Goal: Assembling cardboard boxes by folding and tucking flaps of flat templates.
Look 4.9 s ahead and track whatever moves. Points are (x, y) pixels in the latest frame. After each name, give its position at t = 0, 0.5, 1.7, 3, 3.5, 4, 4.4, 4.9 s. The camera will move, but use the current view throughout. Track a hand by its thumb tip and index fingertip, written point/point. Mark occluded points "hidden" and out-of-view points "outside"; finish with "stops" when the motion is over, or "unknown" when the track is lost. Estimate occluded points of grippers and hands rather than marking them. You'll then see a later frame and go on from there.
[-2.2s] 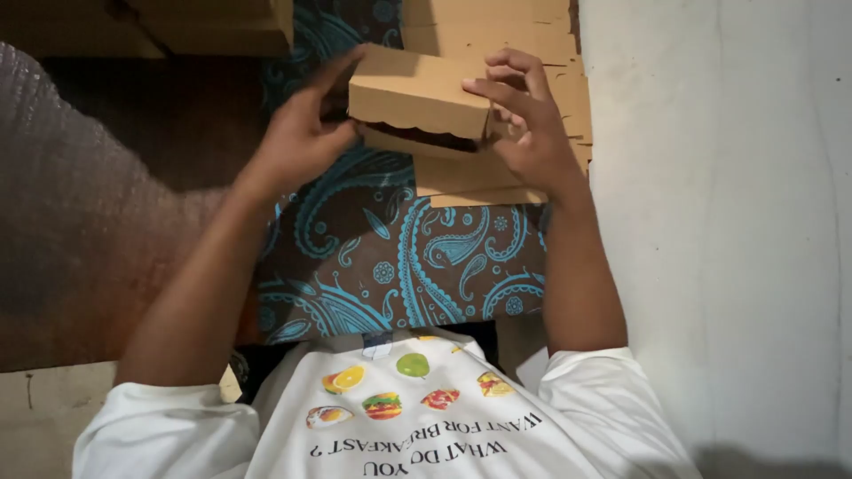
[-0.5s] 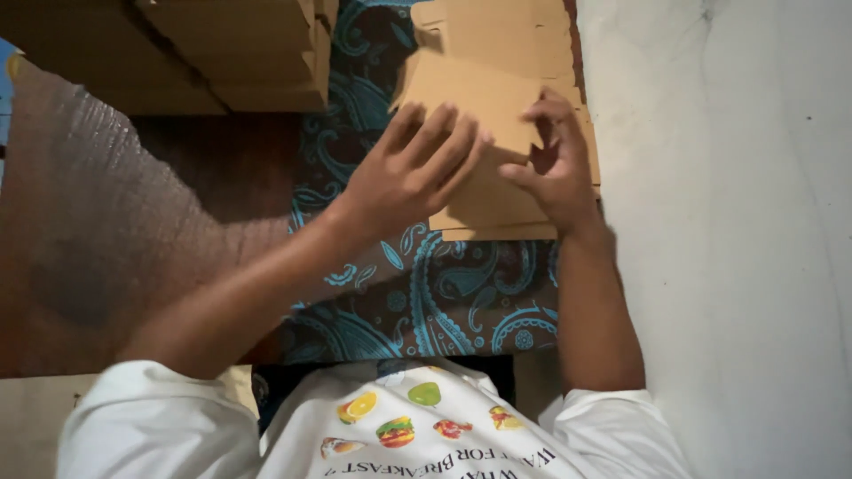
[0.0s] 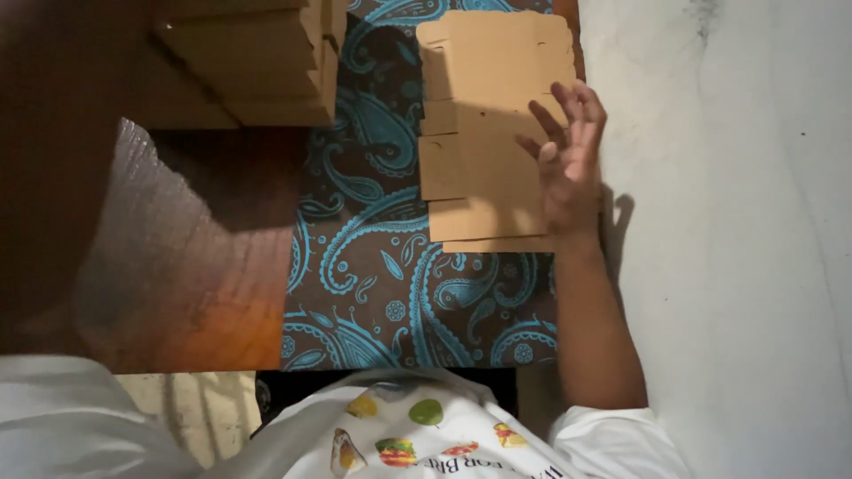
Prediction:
brown cardboard box template: (498, 117) (498, 117) (498, 117) (481, 137) (647, 133) (384, 199) (416, 215) (421, 211)
right hand: (550, 140)/(577, 90) (536, 146)/(561, 91) (458, 249)/(448, 183) (531, 150)/(529, 155) outside (518, 282)/(513, 247) (503, 163)/(505, 140) (483, 120)/(487, 95)

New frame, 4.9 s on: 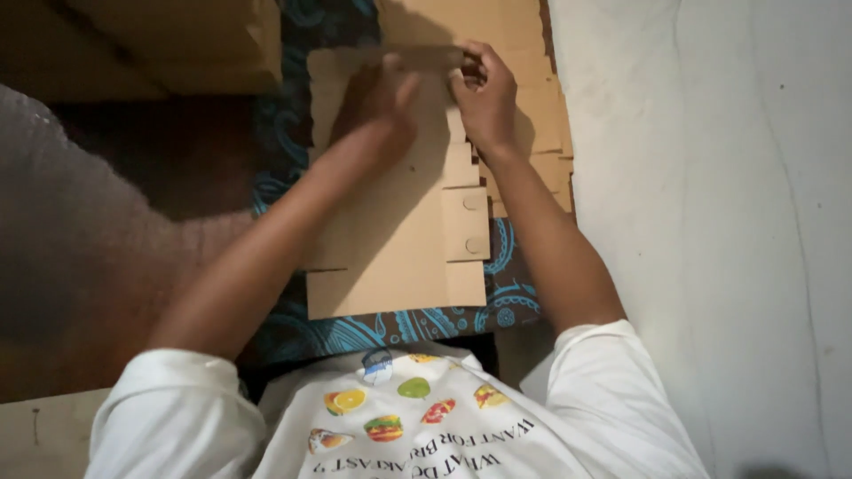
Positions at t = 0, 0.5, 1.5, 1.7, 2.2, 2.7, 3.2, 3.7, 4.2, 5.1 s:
left hand: (395, 97)/(411, 78) (442, 103)/(429, 107) (428, 126)/(437, 87) (432, 129)/(449, 87) (437, 133)/(439, 81) (444, 132)/(448, 96) (432, 129)/(446, 119) (336, 95)/(322, 46) (329, 77)/(335, 66) (338, 79)/(341, 75)
right hand: (451, 75)/(454, 45) (453, 79)/(449, 37) (458, 90)/(440, 76) (460, 91)/(439, 78) (454, 77)/(450, 63) (448, 76)/(457, 67) (446, 77)/(445, 73) (453, 77)/(449, 65) (453, 81)/(442, 54) (382, 119)/(358, 69)

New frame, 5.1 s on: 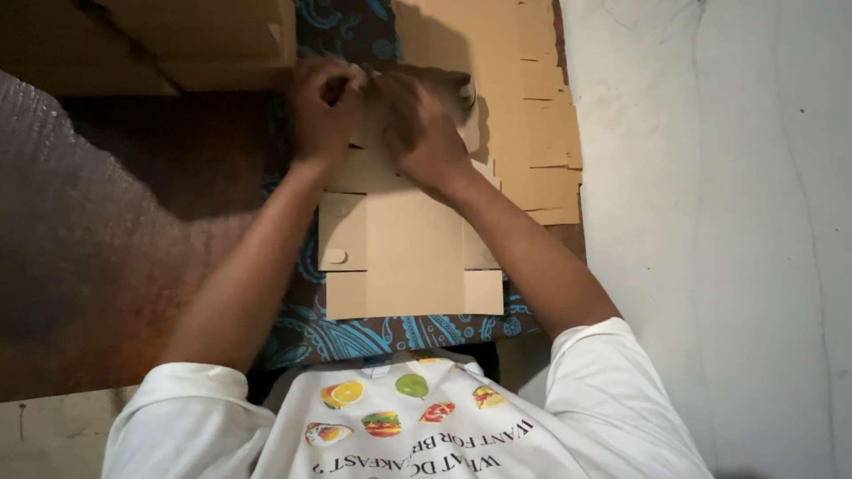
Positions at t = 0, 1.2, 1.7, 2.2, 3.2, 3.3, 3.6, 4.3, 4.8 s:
brown cardboard box template: (410, 189) (413, 193) (413, 193) (413, 194) (413, 194) (413, 193) (405, 162) (410, 149) (411, 149)
left hand: (352, 85)/(356, 81) (359, 82)/(342, 65) (361, 81)/(352, 69) (361, 82)/(354, 75) (363, 81)/(362, 72) (360, 80)/(359, 68) (365, 72)/(371, 62) (446, 212)/(463, 147) (446, 216)/(474, 152)
right hand: (397, 126)/(375, 76) (398, 113)/(387, 75) (396, 125)/(375, 86) (392, 123)/(373, 88) (395, 121)/(379, 72) (398, 130)/(376, 78) (492, 58)/(487, 46) (474, 151)/(481, 156) (476, 172)/(489, 166)

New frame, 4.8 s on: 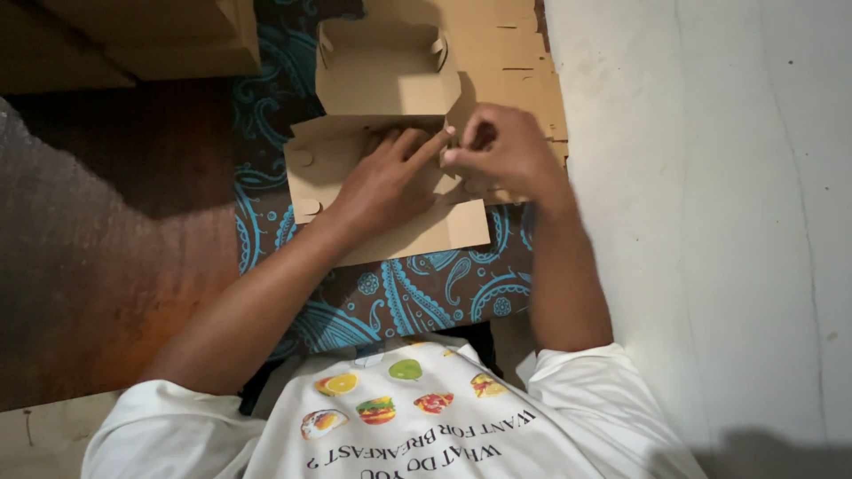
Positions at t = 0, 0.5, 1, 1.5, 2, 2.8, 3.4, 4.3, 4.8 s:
left hand: (426, 198)/(450, 130) (426, 195)/(449, 132) (430, 196)/(451, 132) (430, 199)/(448, 132) (430, 205)/(448, 134) (423, 180)/(431, 150) (325, 148)/(316, 133) (300, 141)/(292, 120) (296, 131)/(294, 117)
right hand: (453, 151)/(467, 143) (472, 137)/(472, 127) (456, 125)/(463, 110) (451, 123)/(465, 111) (447, 131)/(451, 113) (442, 140)/(444, 122) (387, 151)/(380, 112) (348, 180)/(348, 137) (334, 195)/(327, 155)

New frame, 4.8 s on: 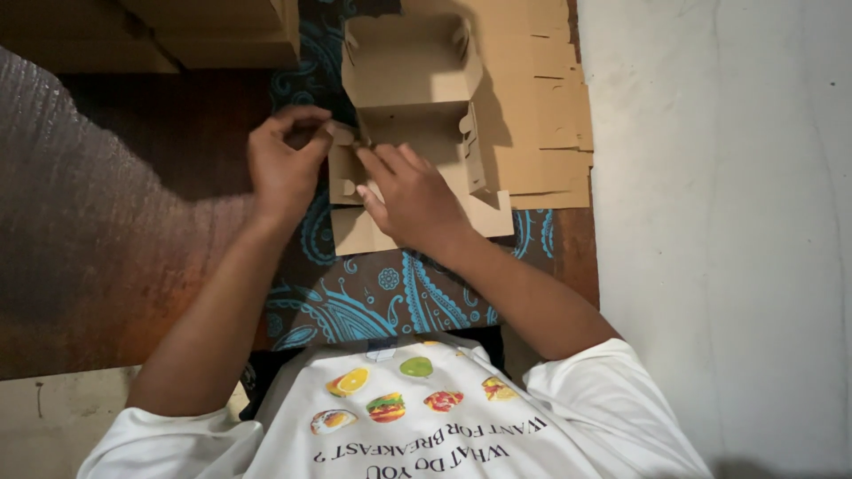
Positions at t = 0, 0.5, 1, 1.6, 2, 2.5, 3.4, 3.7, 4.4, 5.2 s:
brown cardboard box template: (413, 120) (413, 121) (413, 121) (411, 118) (413, 119) (411, 127) (421, 104) (425, 96) (432, 92) (424, 92)
left hand: (332, 125)/(330, 111) (332, 126)/(328, 112) (341, 127)/(334, 110) (346, 123)/(341, 107) (348, 124)/(346, 125) (419, 186)/(413, 166) (470, 169)/(473, 153) (479, 198)/(476, 173) (464, 183)/(474, 158) (465, 187)/(472, 162)
right hand: (363, 190)/(360, 150) (364, 185)/(352, 130) (368, 175)/(353, 130) (372, 155)/(376, 118) (372, 167)/(362, 140) (479, 168)/(491, 128) (482, 157)/(475, 139) (493, 155)/(482, 123) (484, 154)/(489, 120) (476, 165)/(479, 151)

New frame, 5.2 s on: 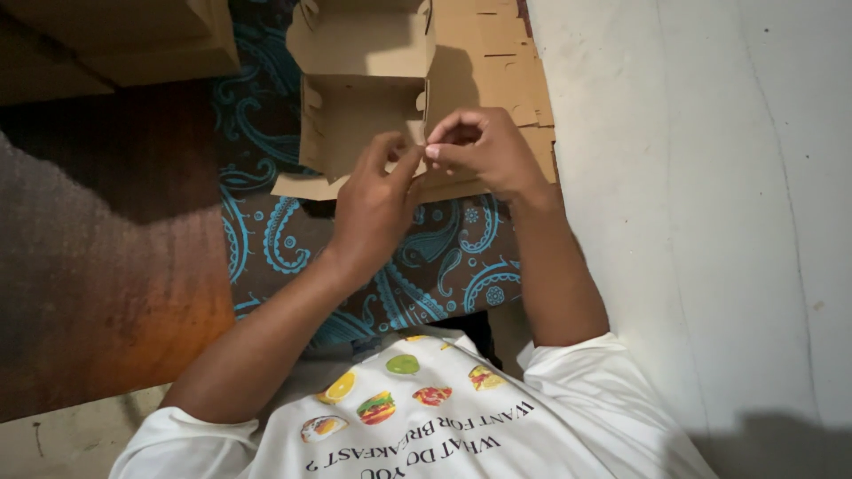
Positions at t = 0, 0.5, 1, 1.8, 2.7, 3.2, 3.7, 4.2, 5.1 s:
brown cardboard box template: (365, 85) (358, 88) (348, 84) (360, 75) (360, 75) (361, 81) (356, 88) (358, 96) (352, 137)
left hand: (421, 178)/(424, 152) (313, 153)/(287, 159) (290, 147)/(291, 157) (322, 148)/(328, 147) (326, 155)/(322, 150) (323, 146)/(323, 156) (286, 65)/(282, 74) (275, 111)/(283, 58) (307, 183)/(300, 115)
right hand: (429, 154)/(431, 140) (388, 164)/(379, 144) (331, 188)/(343, 195) (331, 169)/(332, 152) (332, 166)/(336, 159) (328, 177)/(322, 171) (410, 25)/(414, 35) (436, 88)/(413, 51) (411, 187)/(394, 168)

